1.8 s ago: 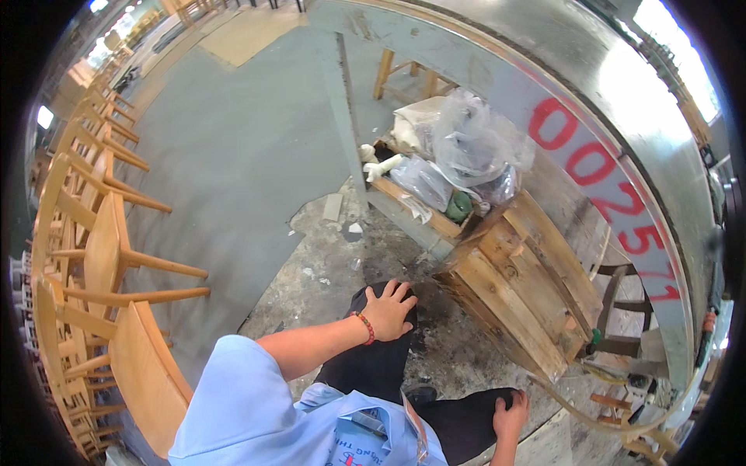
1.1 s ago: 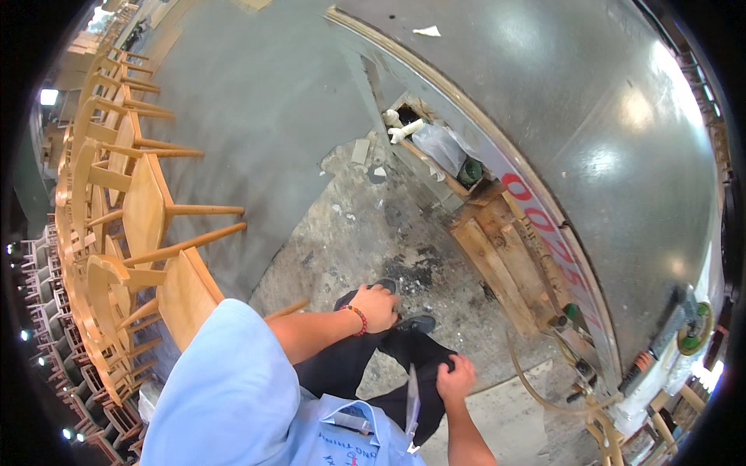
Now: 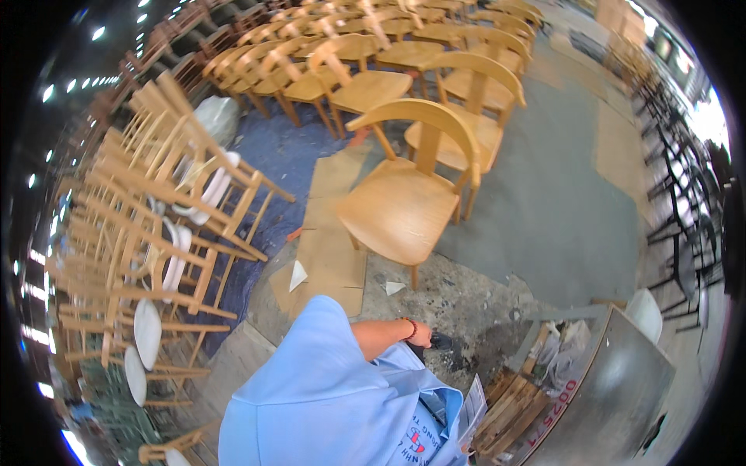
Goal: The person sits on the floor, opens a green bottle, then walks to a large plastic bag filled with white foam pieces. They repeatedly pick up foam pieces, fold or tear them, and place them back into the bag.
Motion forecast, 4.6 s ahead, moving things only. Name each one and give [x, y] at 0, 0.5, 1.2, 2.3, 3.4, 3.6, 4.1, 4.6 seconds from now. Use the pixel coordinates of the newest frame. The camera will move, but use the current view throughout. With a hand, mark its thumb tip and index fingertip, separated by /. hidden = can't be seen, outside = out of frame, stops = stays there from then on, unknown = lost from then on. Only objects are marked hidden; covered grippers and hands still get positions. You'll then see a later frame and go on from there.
left hand: [430, 348]/[426, 345] [366, 353]/[355, 351] [407, 318]/[400, 312] outside outside [154, 420]/[159, 413] [233, 308]/[237, 310] [244, 309]/[246, 314]
right hand: [448, 405]/[442, 407] [435, 424]/[428, 424] [406, 438]/[401, 438] [284, 398]/[286, 394] [334, 346]/[342, 346] [360, 332]/[367, 336] [361, 281]/[364, 284] [332, 221]/[333, 225]

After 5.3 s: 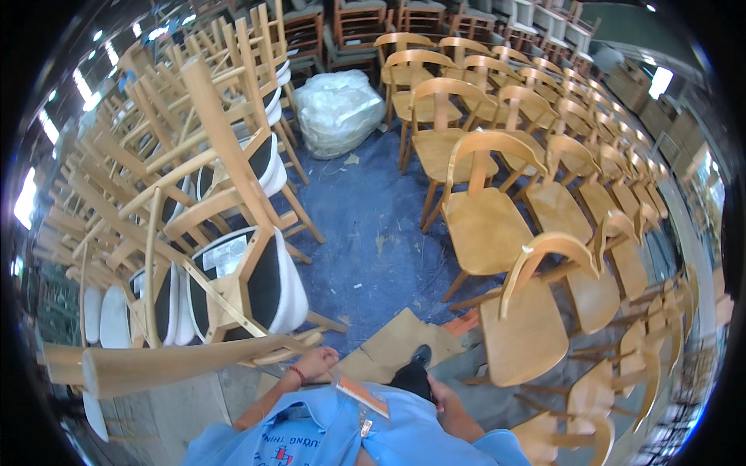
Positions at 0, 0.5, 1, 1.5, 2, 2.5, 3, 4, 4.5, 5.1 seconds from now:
large clear plastic bag of foam pieces: [338, 113] [338, 113] [338, 113] [338, 113] [338, 113] [332, 111] [333, 109] [328, 97] [323, 82] [323, 82]
left hand: [333, 361]/[334, 361] [334, 300]/[333, 301] [312, 178]/[313, 181] [303, 153]/[304, 157] [315, 100]/[314, 104] [319, 114]/[318, 117] [318, 119]/[314, 123] [297, 118]/[295, 122] [301, 110]/[299, 115] [303, 112]/[297, 116]
right hand: [420, 374]/[414, 385] [415, 225]/[413, 226] [404, 184]/[403, 190] [381, 127]/[382, 132] [368, 97]/[370, 102] [349, 105]/[351, 106] [360, 110]/[366, 111] [342, 112]/[346, 117] [323, 106]/[322, 103] [342, 101]/[341, 104]

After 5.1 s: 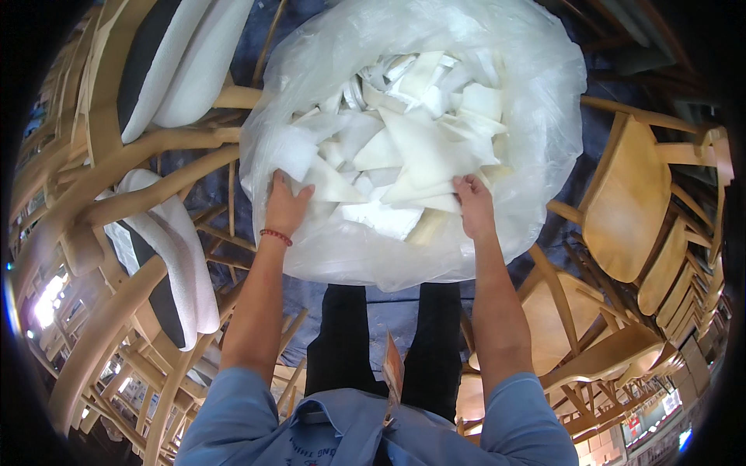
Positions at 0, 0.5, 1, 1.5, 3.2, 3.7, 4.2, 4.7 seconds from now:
white triangular foam piece: hidden [399, 139] [410, 135] [348, 94] [362, 344] [167, 460] outside outside
white triangular foam piece: hidden [464, 152] [470, 163] [477, 181] [522, 332] [361, 385] [334, 438] [321, 462]
left hand: [309, 182]/[293, 172] [357, 178]/[349, 173] [379, 146]/[370, 132] [326, 121]/[311, 114] [309, 352]/[299, 253] outside/[195, 370] [255, 441]/[232, 397] [259, 454]/[234, 424]
right hand: [455, 176]/[451, 175] [437, 207]/[432, 196] [486, 182]/[482, 172] [441, 202]/[446, 199] [527, 371]/[522, 313] [373, 432]/[378, 357] outside [270, 462]/[216, 407]

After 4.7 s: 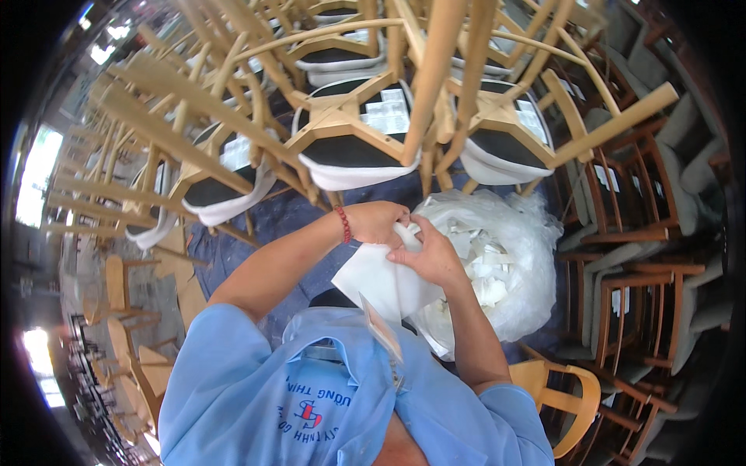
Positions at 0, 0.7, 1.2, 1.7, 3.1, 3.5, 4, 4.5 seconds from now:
white triangular foam piece: [364, 275] [259, 281] [207, 306] [203, 296] [219, 291] [225, 291] stops
white triangular foam piece: [410, 285] [287, 276] [229, 302] [228, 289] [245, 284] stops
left hand: [402, 248]/[400, 229] [264, 257]/[272, 244] [202, 275]/[206, 265] [198, 260]/[209, 259] [216, 258]/[220, 258] [221, 259]/[219, 255] [228, 272]/[225, 268] [232, 269]/[225, 264]
right hand: [390, 257]/[412, 218] [267, 244]/[274, 239] [207, 266]/[205, 261] [209, 256]/[202, 260] [227, 256]/[222, 253] [230, 257]/[227, 250] [237, 262]/[233, 262] [236, 264]/[237, 258]

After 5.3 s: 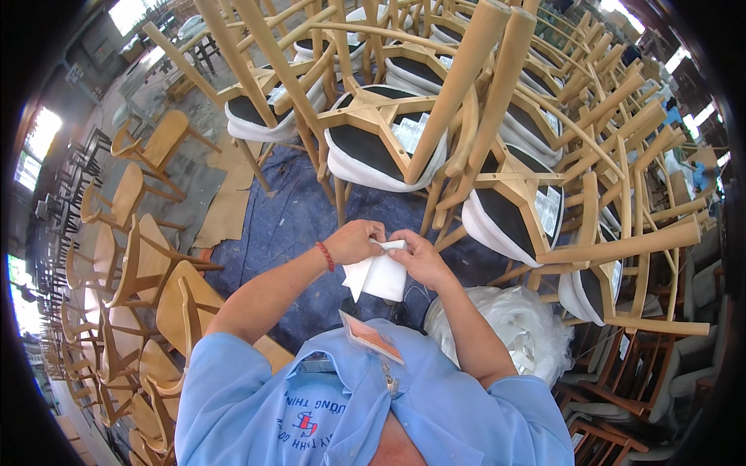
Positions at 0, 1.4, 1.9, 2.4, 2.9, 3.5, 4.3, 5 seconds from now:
white triangular foam piece: [358, 275] [359, 275] [357, 275] [358, 276] [368, 269] [370, 251] [345, 244] [352, 260]
white triangular foam piece: [388, 280] [391, 277] [391, 279] [390, 274] [399, 271] [402, 265] [393, 251] [379, 219]
left hand: [383, 252]/[380, 247] [379, 255]/[382, 248] [379, 259]/[377, 259] [383, 259]/[380, 253] [366, 262]/[372, 245] [375, 241]/[369, 222] [343, 236]/[340, 225] [338, 246]/[347, 241]
right hand: [390, 254]/[388, 242] [393, 252]/[389, 243] [391, 258]/[386, 250] [395, 252]/[389, 247] [399, 253]/[397, 246] [407, 247]/[404, 242] [404, 253]/[404, 227] [400, 253]/[383, 220]

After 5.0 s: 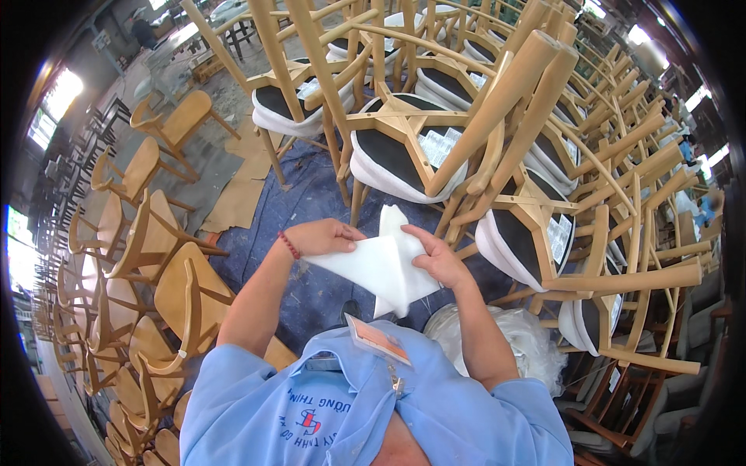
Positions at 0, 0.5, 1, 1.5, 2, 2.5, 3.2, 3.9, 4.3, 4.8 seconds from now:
white triangular foam piece: [367, 264] [383, 232] [400, 222] [407, 241] [389, 267] [389, 273] [395, 272] [398, 273] [396, 276] [392, 278]
white triangular foam piece: [397, 227] [399, 274] [409, 270] [416, 282] [406, 293] [402, 296] [411, 293] [411, 289] [411, 294] [404, 307]
left hand: [355, 250]/[364, 245] [362, 224]/[364, 218] [390, 257]/[388, 250] [392, 280]/[394, 275] [393, 241]/[387, 219] [403, 242]/[405, 234] [396, 227]/[396, 221] [391, 228]/[403, 229] [405, 240]/[406, 236] [404, 241]/[405, 227]
right hand: [415, 263]/[401, 229] [416, 245]/[421, 214] [415, 236]/[426, 207] [426, 238]/[427, 216] [411, 258]/[419, 226] [407, 240]/[406, 227] [410, 251]/[412, 240] [418, 244]/[420, 245] [419, 245]/[422, 244] [410, 240]/[407, 228]

